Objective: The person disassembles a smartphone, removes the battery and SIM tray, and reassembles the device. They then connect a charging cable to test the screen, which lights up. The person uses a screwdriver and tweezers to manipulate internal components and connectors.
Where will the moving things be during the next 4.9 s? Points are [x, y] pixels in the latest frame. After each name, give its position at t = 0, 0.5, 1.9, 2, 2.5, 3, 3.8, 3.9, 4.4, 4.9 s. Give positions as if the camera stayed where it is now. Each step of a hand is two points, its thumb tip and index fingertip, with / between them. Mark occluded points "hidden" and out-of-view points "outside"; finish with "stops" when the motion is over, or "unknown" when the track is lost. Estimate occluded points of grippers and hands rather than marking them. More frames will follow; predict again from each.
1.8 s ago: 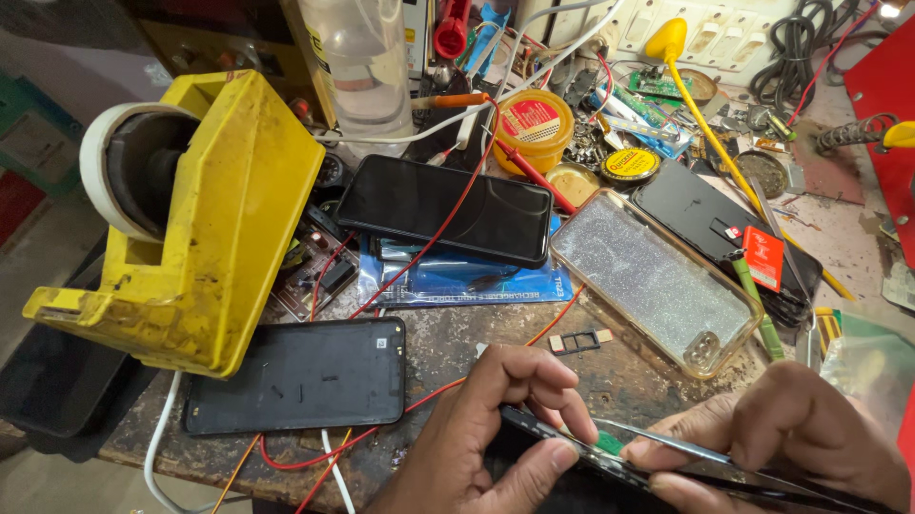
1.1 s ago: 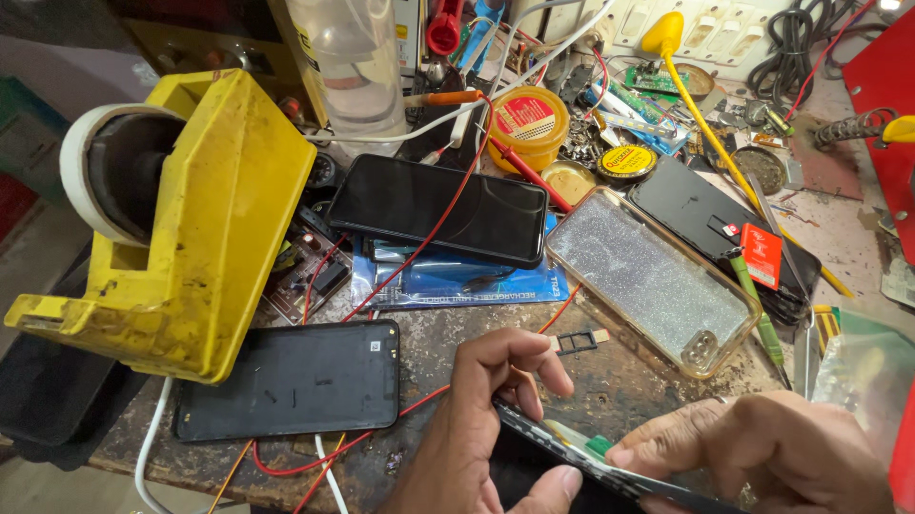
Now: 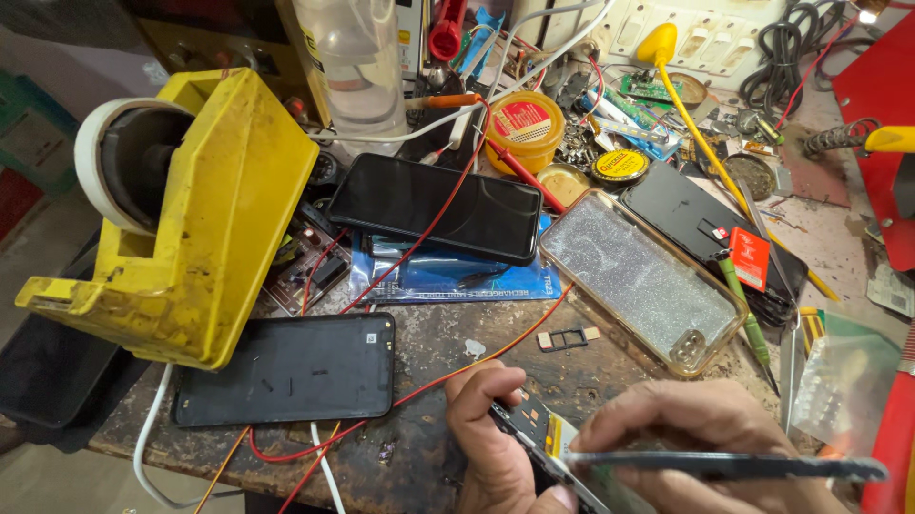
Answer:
metal tweezers: [729, 464] [757, 452] [661, 416] [666, 421] [689, 444] [697, 461] [692, 449] [692, 449] [690, 448] [699, 439]
left hand: [572, 475]/[501, 378] [573, 474]/[508, 394] [573, 473]/[510, 397] [573, 477]/[512, 397] [580, 480]/[518, 399] [582, 480]/[523, 398] [583, 494]/[525, 403] [583, 492]/[526, 404] [581, 487]/[522, 410] [581, 488]/[519, 412]
right hand: [641, 473]/[604, 451] [666, 439]/[629, 378] outside/[675, 502] [630, 512]/[666, 500] [614, 475]/[682, 457] [610, 482]/[682, 473] [607, 485]/[654, 435] [619, 484]/[652, 429] [605, 490]/[643, 425] [621, 474]/[670, 425]

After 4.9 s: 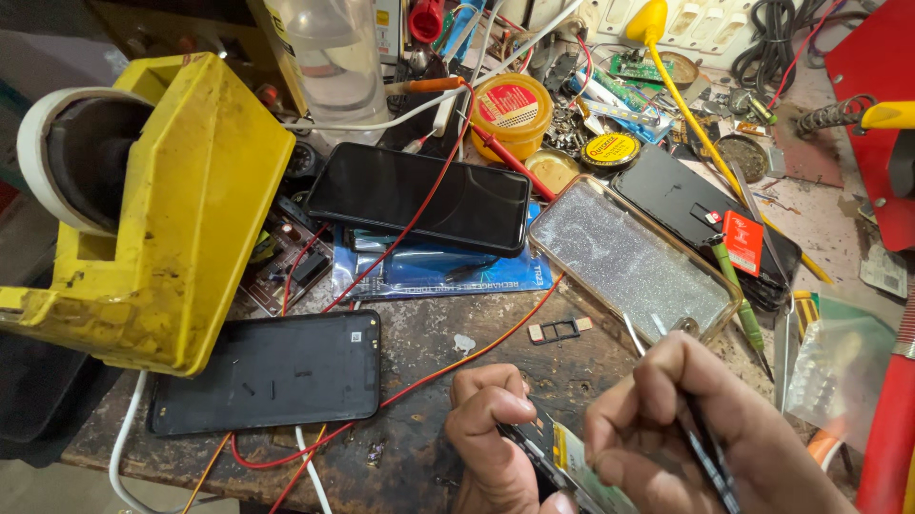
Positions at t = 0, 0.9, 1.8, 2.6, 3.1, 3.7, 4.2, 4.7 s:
opened black smartphone: [560, 464] [551, 461] [548, 462] [579, 475] [571, 451] [587, 439] stops
metal tweezers: [693, 425] [692, 445] [692, 446] [754, 389] [719, 344] [697, 338] [697, 334] [705, 337]
left hand: [576, 478]/[513, 404] [572, 476]/[512, 405] [568, 459]/[517, 397] [573, 467]/[530, 411] [549, 452]/[516, 370] [555, 448]/[535, 332] [570, 447]/[542, 339] [571, 447]/[539, 342]
right hand: [616, 463]/[665, 412] [616, 492]/[698, 471] [614, 480]/[689, 462] [667, 359]/[690, 357] [684, 318]/[653, 315] [701, 361]/[674, 318] [698, 368]/[672, 324] [699, 375]/[676, 332]

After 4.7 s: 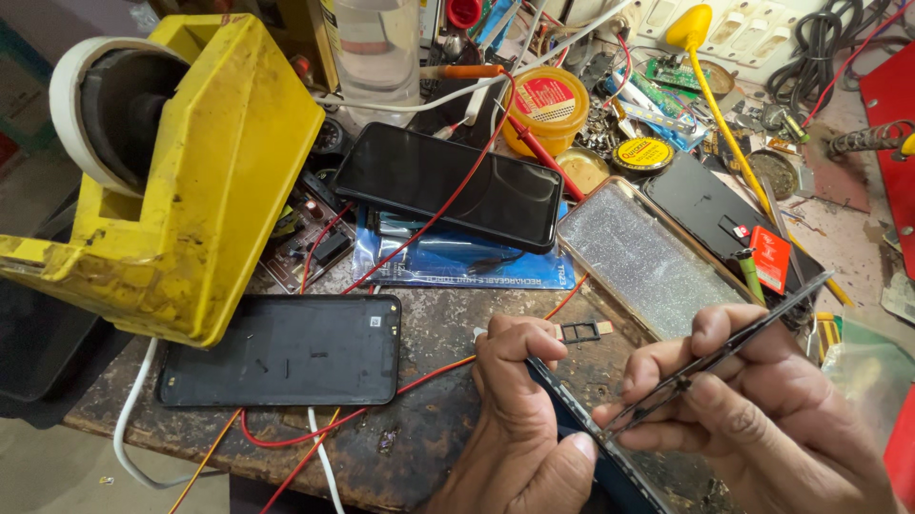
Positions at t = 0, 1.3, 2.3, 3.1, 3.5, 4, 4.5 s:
opened black smartphone: [598, 444] [585, 449] [571, 442] [574, 447] [579, 445] [585, 445] [573, 440]
metal tweezers: [722, 351] [763, 435] [767, 428] [747, 289] [686, 275] stops
left hand: [578, 450]/[553, 342] [567, 457]/[539, 365] [553, 455]/[515, 355] [547, 452]/[510, 353] [550, 435]/[520, 326] stops
right hand: [713, 389]/[692, 344] [715, 444]/[761, 425] [700, 451]/[751, 405] [748, 313]/[763, 246] [751, 296]/[752, 262] [897, 171]/[891, 172] unknown

